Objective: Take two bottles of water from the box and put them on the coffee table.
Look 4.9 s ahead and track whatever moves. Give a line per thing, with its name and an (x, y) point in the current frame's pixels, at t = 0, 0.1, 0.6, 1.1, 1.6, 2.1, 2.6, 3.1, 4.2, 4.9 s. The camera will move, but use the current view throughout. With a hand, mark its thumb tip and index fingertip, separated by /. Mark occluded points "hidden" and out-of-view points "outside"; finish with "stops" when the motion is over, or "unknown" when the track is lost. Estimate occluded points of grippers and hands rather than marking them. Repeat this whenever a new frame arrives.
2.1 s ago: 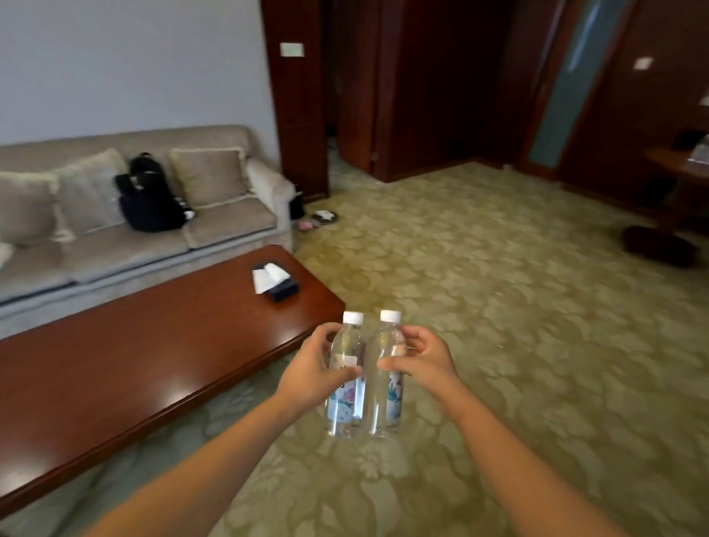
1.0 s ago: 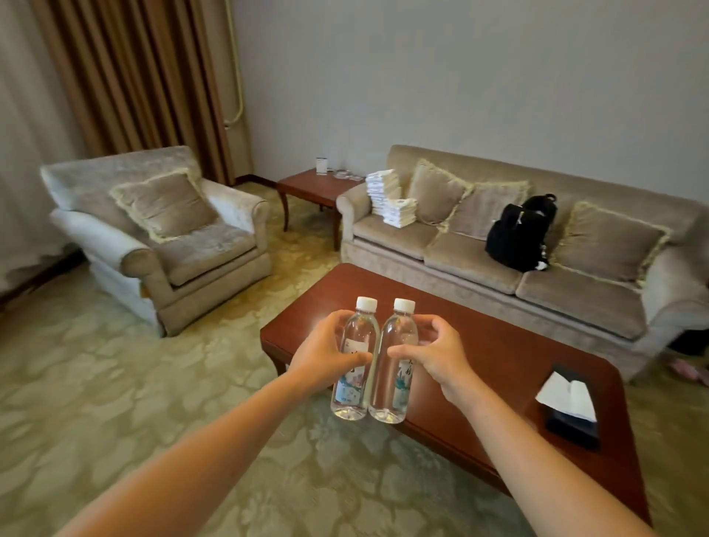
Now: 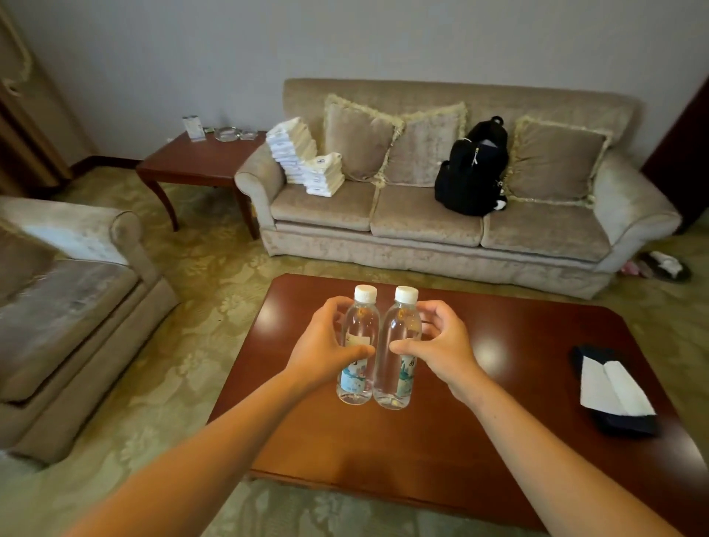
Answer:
clear water bottle with white cap: (358, 347) (358, 326) (356, 328) (344, 351) (344, 350) (344, 349) (345, 346) stops
clear water bottle with white cap: (399, 349) (394, 329) (376, 331) (362, 354) (362, 353) (364, 348) stops
left hand: (377, 352)/(356, 306) (376, 334)/(356, 293) (365, 333)/(354, 305) (354, 349)/(344, 328) (352, 357)/(337, 331) (351, 363)/(340, 337) (352, 362)/(340, 340) (352, 361)/(341, 340) (342, 396)/(334, 376) (346, 463)/(345, 421)
right hand: (391, 350)/(410, 313) (389, 333)/(406, 300) (373, 333)/(386, 311) (359, 349)/(371, 335) (360, 361)/(370, 342) (357, 363)/(371, 342) (357, 359)/(374, 342) (356, 359)/(376, 340) (352, 399)/(365, 378) (363, 471)/(383, 430)

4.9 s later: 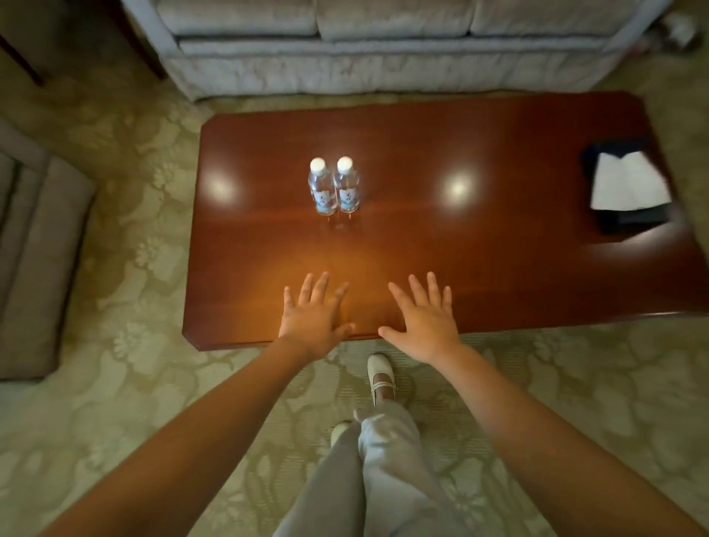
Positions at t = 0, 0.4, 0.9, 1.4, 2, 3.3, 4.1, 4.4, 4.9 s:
left hand: (356, 321)/(345, 278) (446, 427)/(451, 341) outside unknown
right hand: (377, 325)/(391, 278) (495, 442)/(550, 375) outside unknown

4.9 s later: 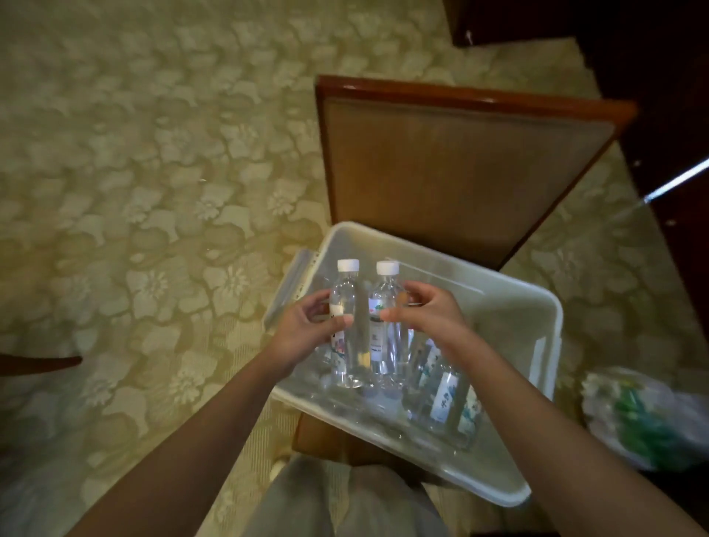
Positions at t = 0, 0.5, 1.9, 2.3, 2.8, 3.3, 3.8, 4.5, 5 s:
clear water bottle with white cap: (348, 323) (101, 405) hidden hidden hidden outside outside outside outside
clear water bottle with white cap: (387, 323) (166, 375) outside outside outside outside outside outside outside
left hand: (351, 322)/(340, 293) (83, 411)/(70, 367) unknown
right hand: (382, 319)/(399, 289) (131, 382)/(145, 334) outside unknown

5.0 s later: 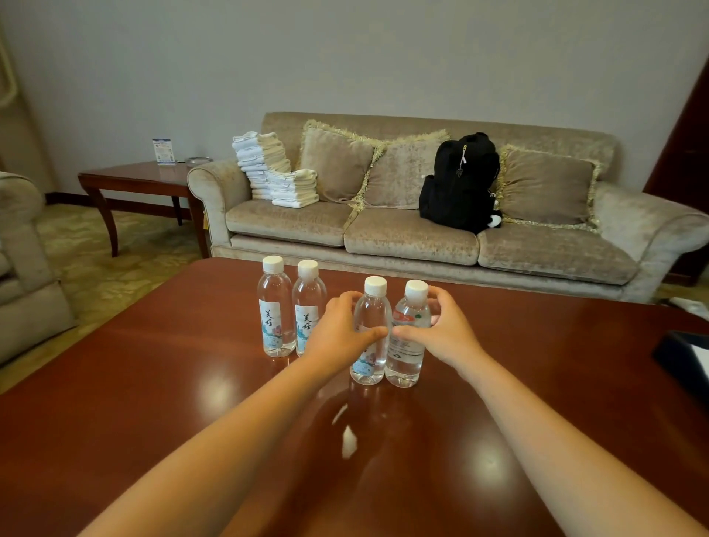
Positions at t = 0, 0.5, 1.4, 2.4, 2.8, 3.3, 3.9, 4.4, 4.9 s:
clear water bottle with white cap: (371, 332) (370, 333) (370, 333) (345, 319) stops
clear water bottle with white cap: (409, 334) (410, 336) (414, 339) (381, 323) stops
left hand: (388, 329)/(363, 290) (378, 292)/(380, 267) (376, 292)/(379, 268) (356, 284)/(355, 259) (354, 284)/(352, 257) (353, 286)/(350, 248) (367, 447)/(349, 388) (363, 453)/(344, 401) (362, 450)/(341, 405)
right hand: (392, 330)/(417, 291) (409, 292)/(405, 284) (402, 294)/(434, 296) (374, 291)/(383, 280) (374, 288)/(382, 276) (376, 296)/(390, 267) (387, 437)/(405, 391) (387, 446)/(407, 407) (388, 447)/(407, 410)

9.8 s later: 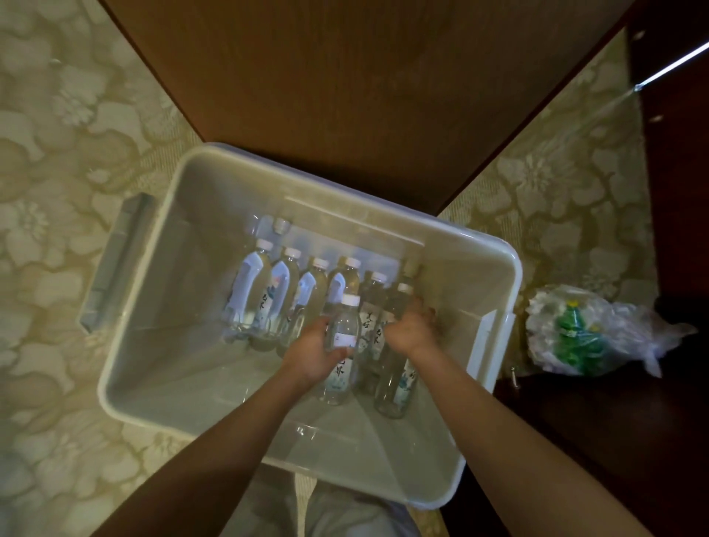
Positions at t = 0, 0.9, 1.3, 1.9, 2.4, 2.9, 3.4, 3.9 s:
clear water bottle with white cap: (341, 349) (323, 340) (313, 337) (162, 395) outside hidden hidden hidden
clear water bottle with white cap: (400, 371) (381, 361) (362, 351) (236, 393) outside hidden hidden hidden
left hand: (354, 350)/(337, 325) (332, 341)/(317, 315) (318, 343)/(299, 313) (168, 398)/(129, 343) outside unknown
right hand: (387, 329)/(413, 299) (368, 351)/(385, 324) (351, 343)/(370, 313) (218, 391)/(238, 322) outside unknown

